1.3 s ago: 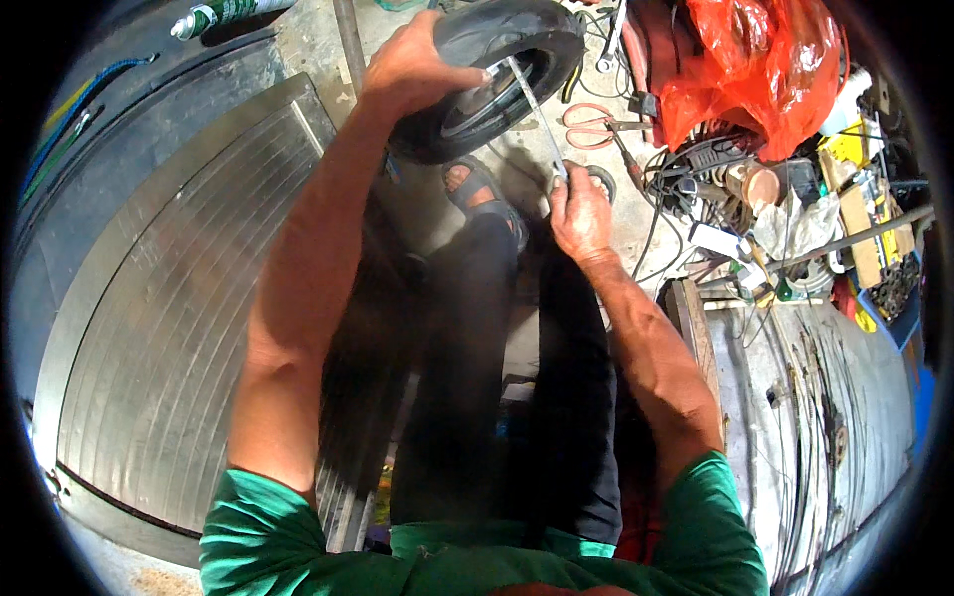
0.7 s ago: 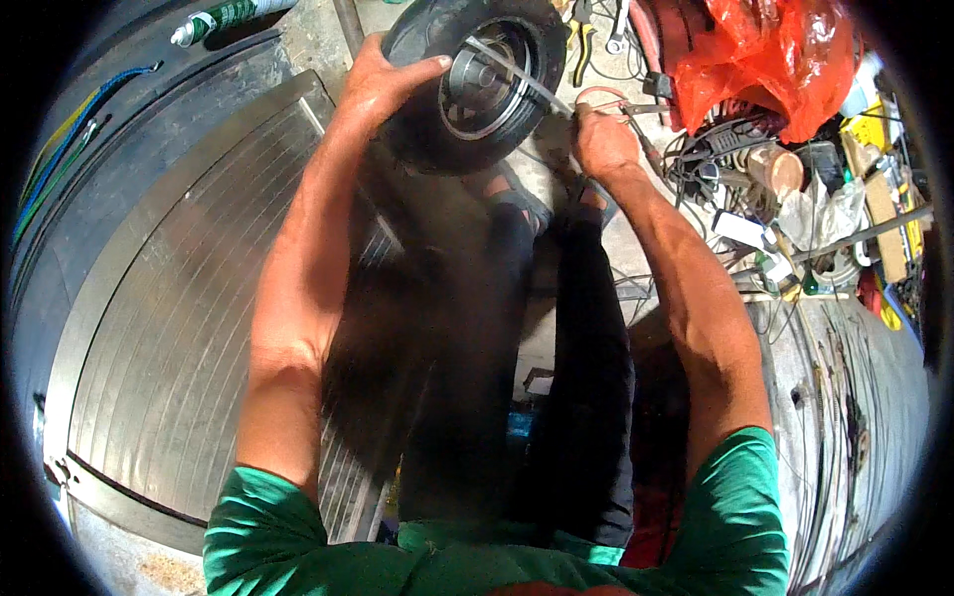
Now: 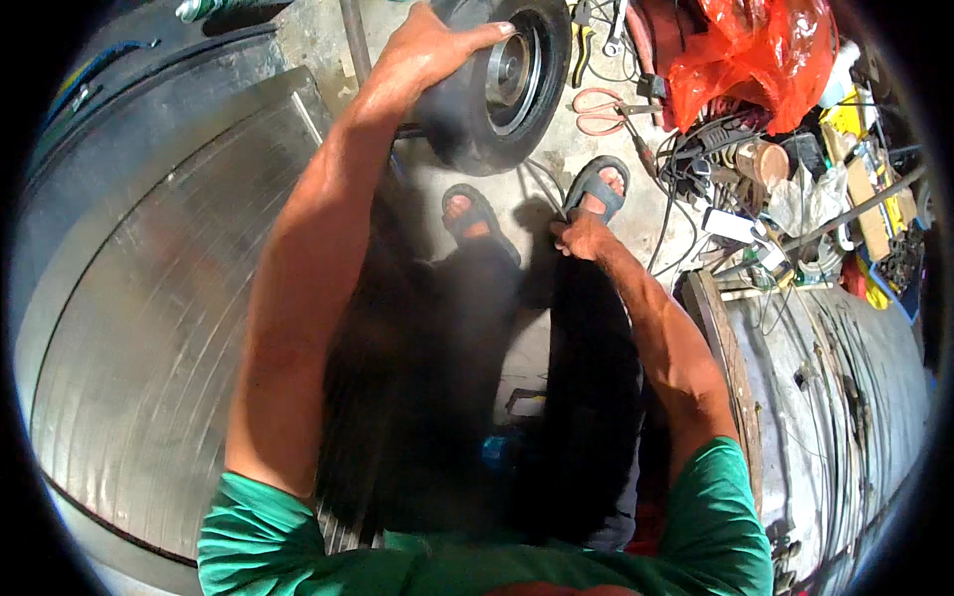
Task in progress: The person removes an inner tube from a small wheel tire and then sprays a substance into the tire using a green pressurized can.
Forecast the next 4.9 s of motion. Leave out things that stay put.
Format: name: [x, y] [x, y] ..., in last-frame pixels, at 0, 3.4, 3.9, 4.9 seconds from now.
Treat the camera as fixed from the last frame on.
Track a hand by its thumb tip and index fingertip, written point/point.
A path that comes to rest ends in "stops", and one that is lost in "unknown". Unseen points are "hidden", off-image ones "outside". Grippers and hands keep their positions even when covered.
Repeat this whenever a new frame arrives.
small wheel with black tire: [492, 77] [511, 42] [532, 21] [556, 57]
left hand: [508, 36]/[436, 22] [473, 11]/[489, 17] [488, 1]/outside outside
right hand: [550, 240]/[566, 240] [509, 152]/[530, 80] [530, 65]/[549, 34] [612, 53]/[552, 27]

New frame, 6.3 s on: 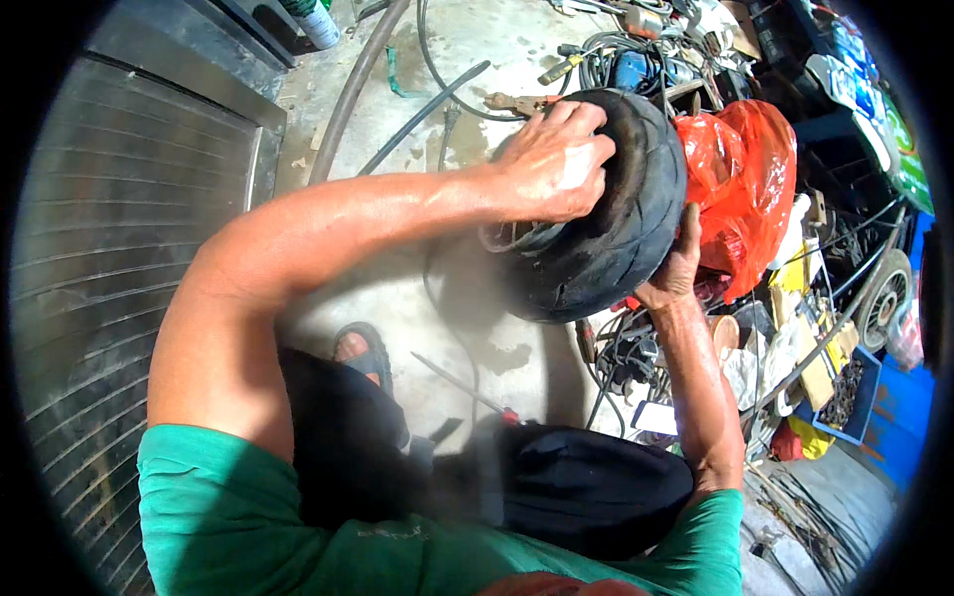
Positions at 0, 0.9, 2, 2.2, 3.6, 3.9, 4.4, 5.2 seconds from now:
small wheel with black tire: [589, 206] [573, 210] [527, 201] [529, 209] [565, 278] [575, 291] [577, 297] [541, 218]
left hand: [593, 172]/[602, 149] [566, 188]/[582, 155] [519, 162]/[538, 138] [515, 178]/[536, 153] [537, 294]/[573, 222] [571, 325]/[549, 303] [559, 329]/[541, 308] [489, 182]/[489, 183]
right hand: [704, 205]/[636, 180] [692, 207]/[621, 185] [606, 109]/[555, 113] [612, 125]/[563, 127] [674, 295]/[605, 252] [694, 273]/[629, 251] [682, 241]/[631, 225] [615, 180]/[533, 168]

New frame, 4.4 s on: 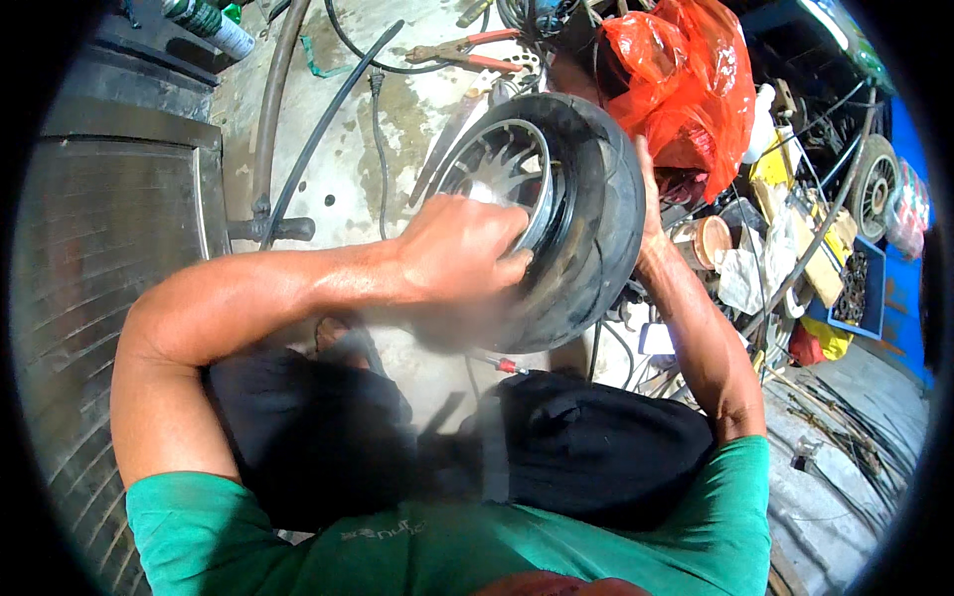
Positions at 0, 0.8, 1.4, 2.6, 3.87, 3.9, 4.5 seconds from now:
small wheel with black tire: [534, 221] [459, 140] [481, 81] [472, 68] [446, 50] [448, 50] [433, 41]
left hand: [519, 257]/[496, 239] [398, 121]/[404, 125] [473, 36]/[450, 47] [455, 10]/[435, 23] outside/[419, 13] outside/[415, 12] outside/[403, 4]
right hand: [636, 139]/[576, 135] [511, 68]/[435, 91] [564, 61]/[513, 56] [565, 47]/[496, 40] [513, 24]/[457, 24] [512, 24]/[455, 24] [481, 26]/[451, 24]

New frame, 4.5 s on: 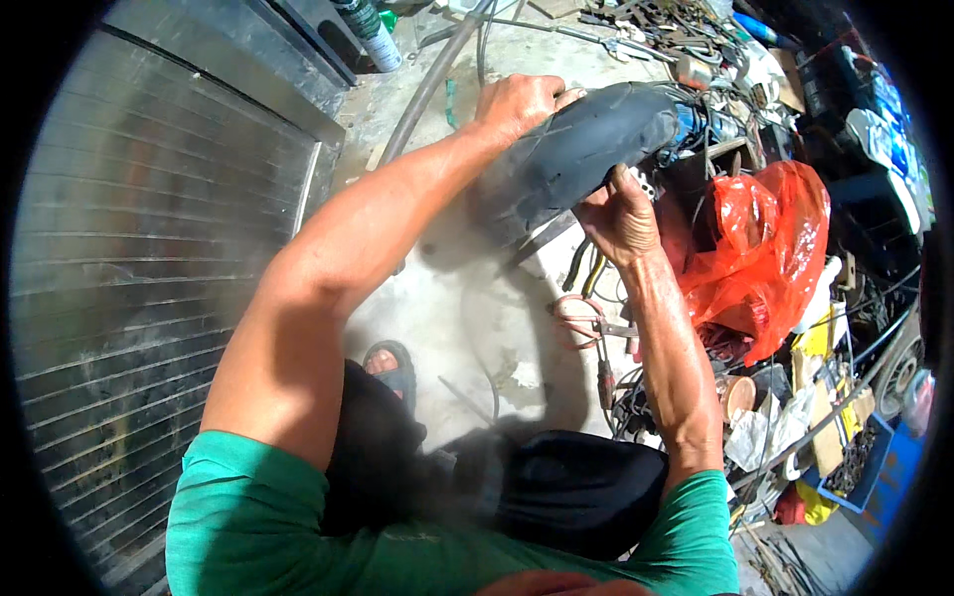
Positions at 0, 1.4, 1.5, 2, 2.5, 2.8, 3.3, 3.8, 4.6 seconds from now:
small wheel with black tire: [574, 156] [591, 176] [588, 175] [578, 161] [576, 164] [577, 167] [568, 148] [564, 157] [528, 214]
left hand: [585, 99]/[556, 101] [593, 116]/[561, 124] [593, 116]/[562, 122] [582, 105]/[553, 110] [583, 107]/[559, 112] [583, 108]/[558, 113] [560, 100]/[538, 106] [562, 100]/[547, 112] [550, 157]/[538, 159]
right hand: [620, 168]/[595, 150] [627, 203]/[583, 169] [622, 209]/[579, 175] [597, 219]/[571, 196] [576, 220]/[540, 184] [577, 230]/[543, 188] [555, 209]/[532, 173] [551, 217]/[517, 184] [534, 257]/[515, 217]

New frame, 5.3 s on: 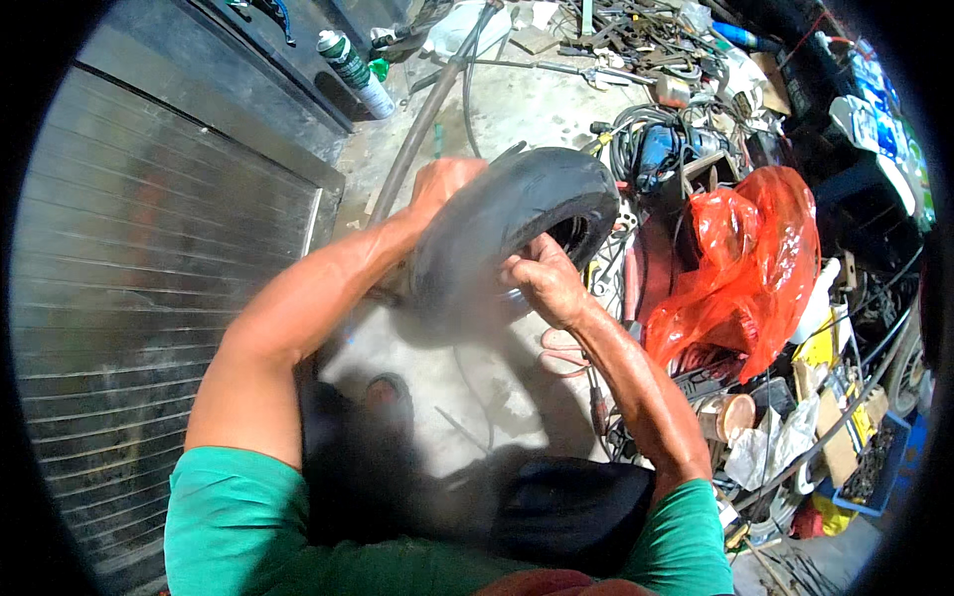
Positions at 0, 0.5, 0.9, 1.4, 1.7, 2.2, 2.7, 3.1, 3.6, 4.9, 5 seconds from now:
small wheel with black tire: [514, 238] [528, 236] [520, 232] [520, 230] [520, 229] [518, 230] [532, 234] [523, 234] [515, 228] [505, 211] [508, 212]
left hand: [498, 194]/[483, 190] [518, 183]/[502, 176] [512, 184]/[502, 179] [514, 176]/[508, 174] [513, 184]/[506, 180] [508, 176]/[502, 174] [527, 179]/[521, 177] [510, 178]/[504, 172] [503, 174]/[495, 172] [484, 147]/[487, 155] [487, 146]/[491, 154]
right hand: [509, 272]/[493, 250] [536, 255]/[515, 229] [516, 246]/[510, 231] [528, 236]/[515, 228] [525, 230]/[513, 227] [520, 235]/[505, 236] [539, 224]/[516, 226] [533, 236]/[520, 237] [486, 251]/[488, 241] [533, 240]/[523, 237] [538, 237]/[531, 231]

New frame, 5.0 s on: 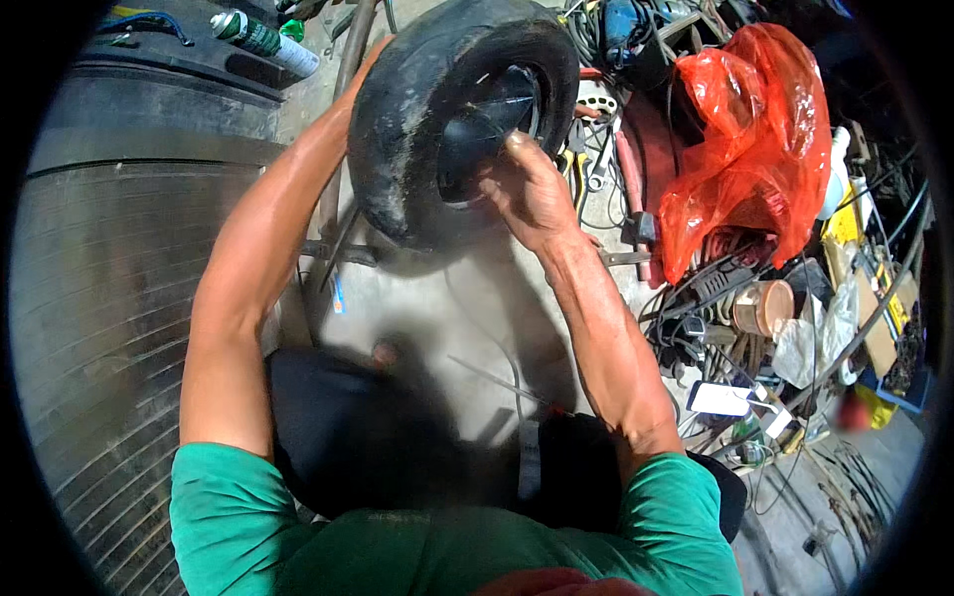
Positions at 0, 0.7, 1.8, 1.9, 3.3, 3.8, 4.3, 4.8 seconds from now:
small wheel with black tire: [464, 122] [470, 136] [504, 120] [507, 118] [491, 134] [472, 156] [473, 147] [466, 143]
black rubber inner tube: [483, 131] [520, 125] [560, 126] [567, 124] [565, 175] [548, 147] [547, 161] [551, 199]
left hand: [417, 58]/[425, 65] [435, 67]/[435, 74] [451, 75]/[469, 71] [451, 81]/[469, 73] [459, 58]/[462, 60] [431, 96]/[449, 99] [421, 70]/[438, 76] [423, 75]/[436, 85]
right hand: [505, 140]/[494, 136] [500, 161]/[490, 161] [554, 116]/[527, 92] [568, 104]/[533, 79] [501, 183]/[511, 154] [525, 139]/[495, 117] [576, 158]/[545, 132] [605, 223]/[576, 198]

